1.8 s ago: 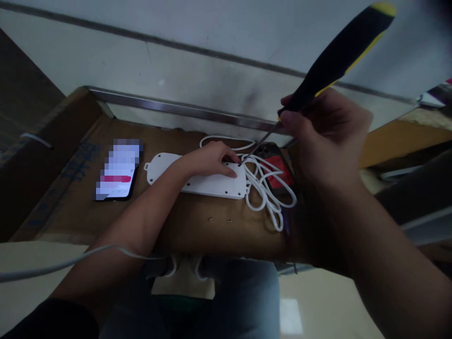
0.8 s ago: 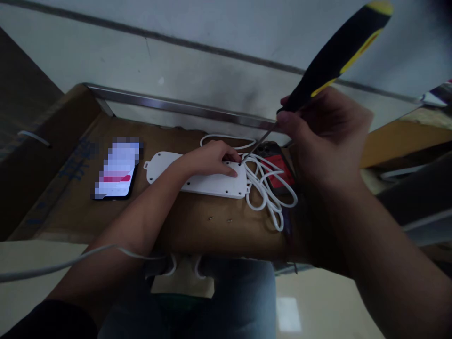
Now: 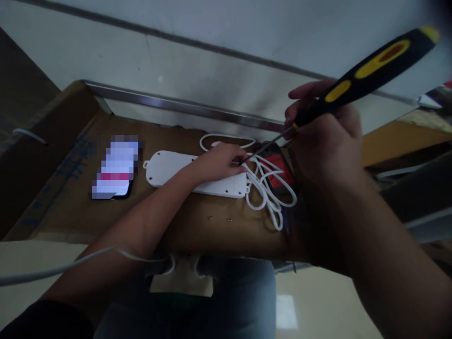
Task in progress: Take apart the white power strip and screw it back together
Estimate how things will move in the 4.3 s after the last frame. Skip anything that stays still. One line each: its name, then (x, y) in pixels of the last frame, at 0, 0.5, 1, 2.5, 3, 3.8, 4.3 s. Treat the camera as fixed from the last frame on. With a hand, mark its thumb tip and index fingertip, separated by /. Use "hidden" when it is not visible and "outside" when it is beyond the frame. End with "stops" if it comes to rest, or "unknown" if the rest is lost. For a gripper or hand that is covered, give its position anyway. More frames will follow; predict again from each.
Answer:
large black and yellow screwdriver: (335, 96) (328, 87) (315, 87) (333, 88) (315, 96) (289, 87) (293, 92)
left hand: (244, 169)/(245, 165) (246, 165)/(241, 165) (239, 181)/(241, 164) (240, 179)/(240, 163) (230, 177)/(231, 163) (250, 155)/(248, 155) (248, 158)/(241, 158)
right hand: (293, 123)/(289, 101) (273, 120)/(292, 105) (285, 119)/(291, 99) (283, 110)/(297, 101) (264, 121)/(281, 107) (256, 132)/(273, 103) (249, 125)/(271, 117)

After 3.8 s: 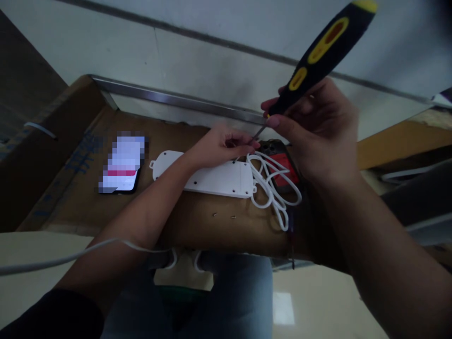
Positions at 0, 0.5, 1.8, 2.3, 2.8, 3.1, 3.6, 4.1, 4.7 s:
left hand: (257, 153)/(253, 152) (254, 156)/(246, 155) (254, 149)/(252, 149) (262, 154)/(245, 150) (255, 151)/(247, 154) (265, 155)/(241, 149) (257, 150)/(244, 151) (255, 154)/(245, 156) (246, 156)/(245, 157)
right hand: (265, 129)/(283, 99) (259, 122)/(280, 114) (252, 126)/(288, 112) (250, 133)/(271, 100) (256, 130)/(275, 97) (255, 122)/(280, 107) (266, 115)/(275, 86) (272, 112)/(271, 99) (273, 120)/(294, 80)

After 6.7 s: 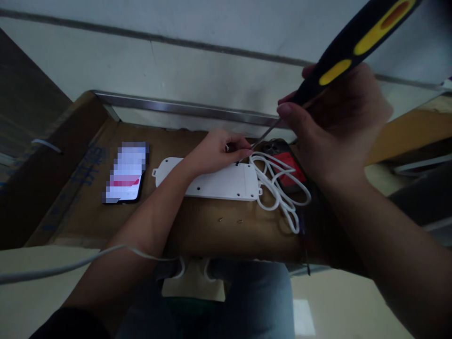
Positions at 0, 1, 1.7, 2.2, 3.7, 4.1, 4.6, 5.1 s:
large black and yellow screwdriver: (321, 79) (310, 79) (322, 76) (290, 72) (301, 77) (333, 80) (336, 82) (341, 85)
left hand: (254, 153)/(249, 157) (266, 157)/(244, 157) (240, 183)/(235, 166) stops
right hand: (268, 121)/(301, 85) (267, 116)/(271, 92) (290, 107)/(274, 106) (259, 116)/(268, 79) (272, 121)/(277, 99) (283, 99)/(283, 109) (279, 105)/(278, 116) (287, 107)/(284, 114)

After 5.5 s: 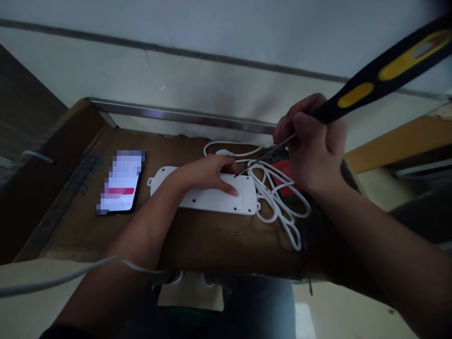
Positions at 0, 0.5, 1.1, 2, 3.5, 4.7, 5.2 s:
large black and yellow screwdriver: (346, 100) (360, 98) (314, 124) (285, 129) (222, 91) (197, 89) (210, 98)
small dark blue screwdriver: (306, 256) (306, 256) (306, 256) (306, 256) (306, 256) (306, 256) (314, 231)
left hand: (237, 195)/(234, 177) (240, 178)/(236, 176) (206, 235)/(213, 233) (213, 234)/(218, 229) (178, 118)/(212, 152) (208, 149)/(196, 151) (213, 160)/(190, 152)
right hand: (290, 118)/(290, 125) (320, 105)/(314, 116) (266, 130)/(280, 134) (251, 132)/(258, 137) (195, 125)/(220, 118) (286, 169)/(281, 155) (306, 234)/(312, 235)

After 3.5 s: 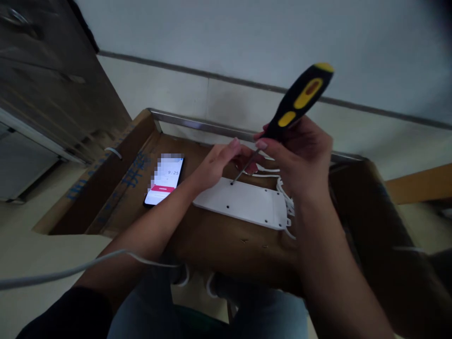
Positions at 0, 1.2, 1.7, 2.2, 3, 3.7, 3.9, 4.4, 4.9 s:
large black and yellow screwdriver: (282, 121) (255, 115) (265, 122) (271, 129) (273, 125) (263, 129) (261, 128) (263, 127) (256, 127)
small dark blue screwdriver: (340, 285) (340, 285) (348, 259) hidden hidden (345, 255) stops
left hand: (240, 138)/(258, 167) (255, 164)/(239, 164) (257, 174)/(233, 164) (263, 175)/(236, 167) (254, 170)/(256, 168) (252, 170)/(246, 171) (253, 169)/(241, 168) (254, 171)/(241, 164) (252, 171)/(236, 165)
right hand: (254, 145)/(272, 140) (339, 194)/(329, 180) (339, 261)/(344, 264) (270, 105)/(292, 76) (265, 75)/(291, 83) (258, 143)/(261, 123) (243, 152)/(259, 137) (245, 152)/(256, 140) (240, 161)/(250, 131)

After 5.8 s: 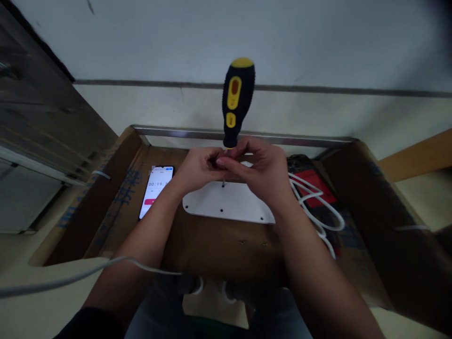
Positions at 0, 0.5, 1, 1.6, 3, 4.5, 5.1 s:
large black and yellow screwdriver: (232, 124) (236, 123) (242, 119) (241, 117) (249, 122) (243, 116) (247, 117)
left hand: (239, 178)/(225, 171) (236, 178)/(227, 176) (228, 178)/(226, 179) (229, 183)/(228, 182) (223, 196)/(226, 187) (231, 179)/(230, 180) (233, 179)/(225, 182)
right hand: (219, 161)/(233, 160) (220, 165)/(228, 157) (227, 161)/(226, 154) (227, 160)/(227, 140) (231, 155)/(233, 130) (230, 154)/(232, 128) (229, 157)/(232, 135)

